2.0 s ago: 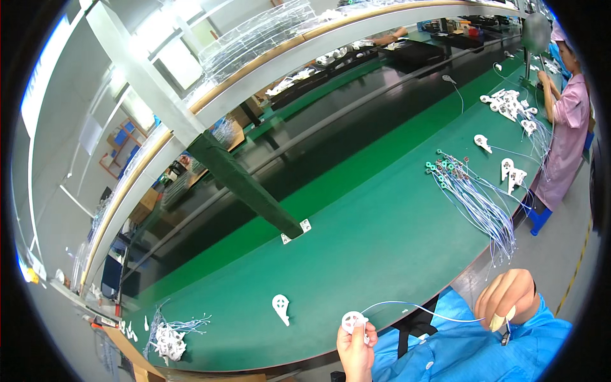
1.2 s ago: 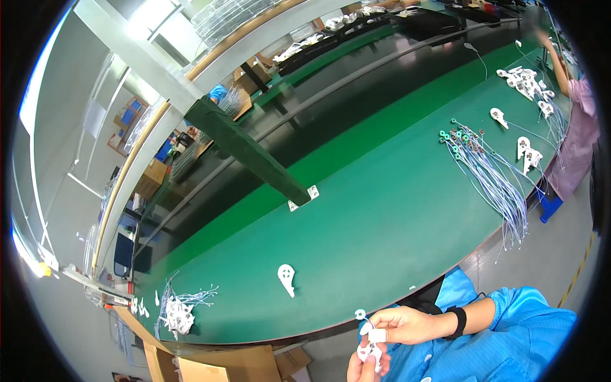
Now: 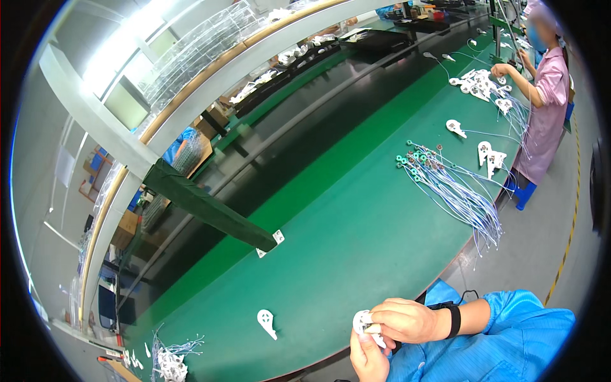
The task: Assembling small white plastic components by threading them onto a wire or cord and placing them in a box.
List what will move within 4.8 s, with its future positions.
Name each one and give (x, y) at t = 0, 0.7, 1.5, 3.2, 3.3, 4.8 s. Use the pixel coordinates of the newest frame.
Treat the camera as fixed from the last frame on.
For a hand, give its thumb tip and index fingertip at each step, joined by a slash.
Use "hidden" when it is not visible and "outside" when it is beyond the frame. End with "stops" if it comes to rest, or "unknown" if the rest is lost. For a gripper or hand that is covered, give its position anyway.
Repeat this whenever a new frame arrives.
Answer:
white plastic teardrop housing: (366, 325) (369, 322) (366, 320) (286, 206) (292, 196) (354, 118)
blue-white wire with ring board: hidden hidden hidden (310, 255) (309, 235) (316, 156)
left hand: (362, 333)/(366, 318) (353, 330)/(367, 322) (359, 327)/(361, 315) (298, 346)/(300, 341) (296, 347)/(296, 343) (321, 320)/(319, 316)
right hand: (377, 329)/(372, 319) (376, 326)/(364, 319) (371, 325)/(363, 319) (329, 218)/(329, 205) (336, 200)/(339, 189) (553, 161)/(552, 165)

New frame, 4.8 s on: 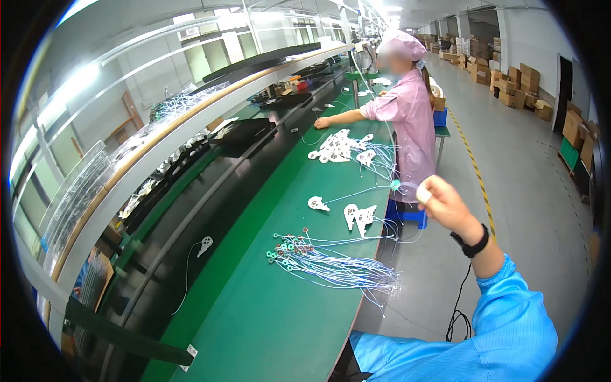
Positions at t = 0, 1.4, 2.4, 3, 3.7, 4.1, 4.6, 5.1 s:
blue-white wire with ring board: (416, 195) (325, 371) outside outside hidden hidden hidden hidden
right hand: (421, 192)/(421, 195) (330, 338)/(321, 330) outside outside outside outside outside outside

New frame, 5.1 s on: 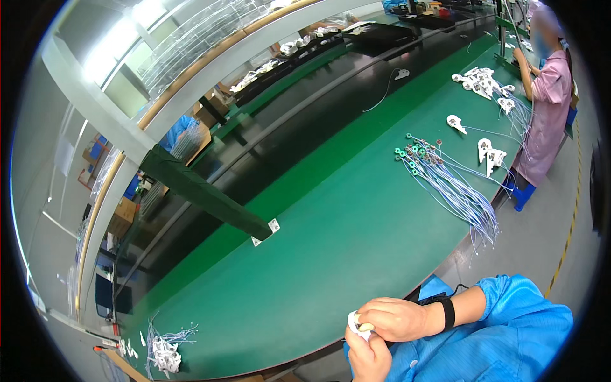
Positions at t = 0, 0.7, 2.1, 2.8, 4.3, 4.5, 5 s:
white plastic teardrop housing: (357, 326) (349, 330) (349, 326) (358, 328) (368, 326) (363, 328) (327, 156)
left hand: (372, 332)/(353, 316) (352, 334)/(356, 324) (352, 327)/(358, 325) (340, 326)/(370, 325) (347, 329)/(372, 326) (340, 329)/(374, 331) (300, 358)/(305, 347)
right hand: (369, 328)/(360, 320) (364, 336)/(351, 327) (364, 333)/(359, 329) (371, 324)/(355, 307) (366, 323)/(353, 318) (371, 317)/(357, 313) (374, 192)/(372, 200)

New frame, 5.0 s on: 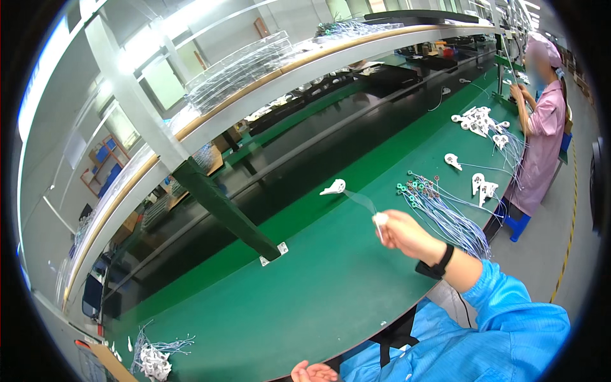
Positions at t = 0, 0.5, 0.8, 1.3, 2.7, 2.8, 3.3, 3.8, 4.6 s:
white plastic teardrop housing: (335, 187) (339, 161) (339, 161) (339, 161) hidden hidden hidden hidden hidden
blue-white wire with ring board: (363, 202) (353, 136) (353, 136) hidden hidden hidden hidden hidden hidden
left hand: (300, 370)/(306, 360) (306, 379)/(313, 379) (292, 371)/(292, 374) (302, 349)/(296, 346) unknown
right hand: (377, 218)/(375, 226) (392, 277)/(393, 283) (404, 283)/(403, 281) (369, 334)/(365, 330) outside outside outside outside outside

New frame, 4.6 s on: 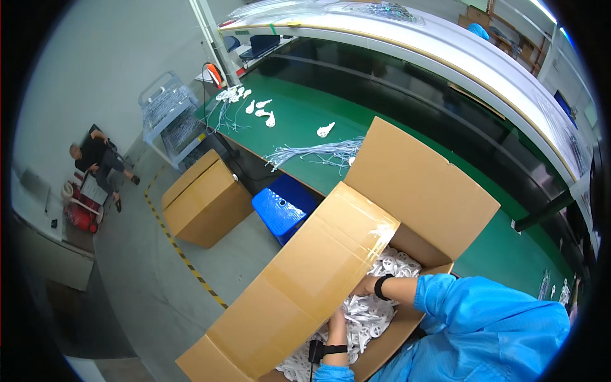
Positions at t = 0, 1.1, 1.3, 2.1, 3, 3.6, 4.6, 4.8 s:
large bunch of white plastic housings: hidden (358, 314) (358, 305) (347, 323) (380, 341) (548, 260) (515, 264) (514, 266)
left hand: (329, 305)/(324, 302) (340, 280)/(351, 273) (339, 264)/(350, 258) (305, 292)/(315, 281) (310, 343)/(317, 324) (512, 257)/(500, 222) (514, 250)/(508, 259) (510, 253)/(502, 255)
right hand: (333, 289)/(329, 275) (338, 300)/(344, 289) (338, 295)/(344, 286) (330, 316)/(327, 302) (344, 331)/(324, 318) (544, 235)/(528, 199) (521, 258)/(518, 255) (521, 266)/(521, 260)

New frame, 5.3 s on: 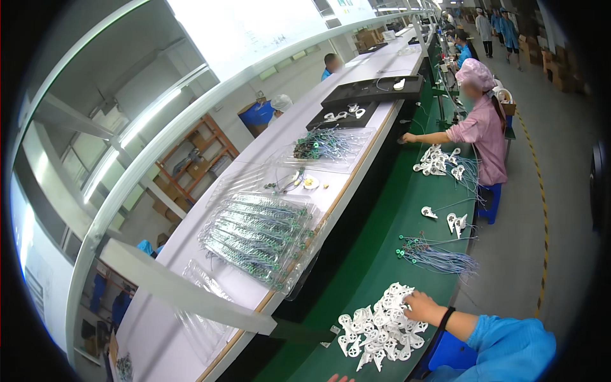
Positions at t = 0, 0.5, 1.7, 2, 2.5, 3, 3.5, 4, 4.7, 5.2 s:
small handful of white plastic housings: hidden hidden hidden hidden hidden hidden hidden hidden outside (347, 371)
right hand: (406, 311)/(404, 302) (408, 343)/(405, 337) unknown

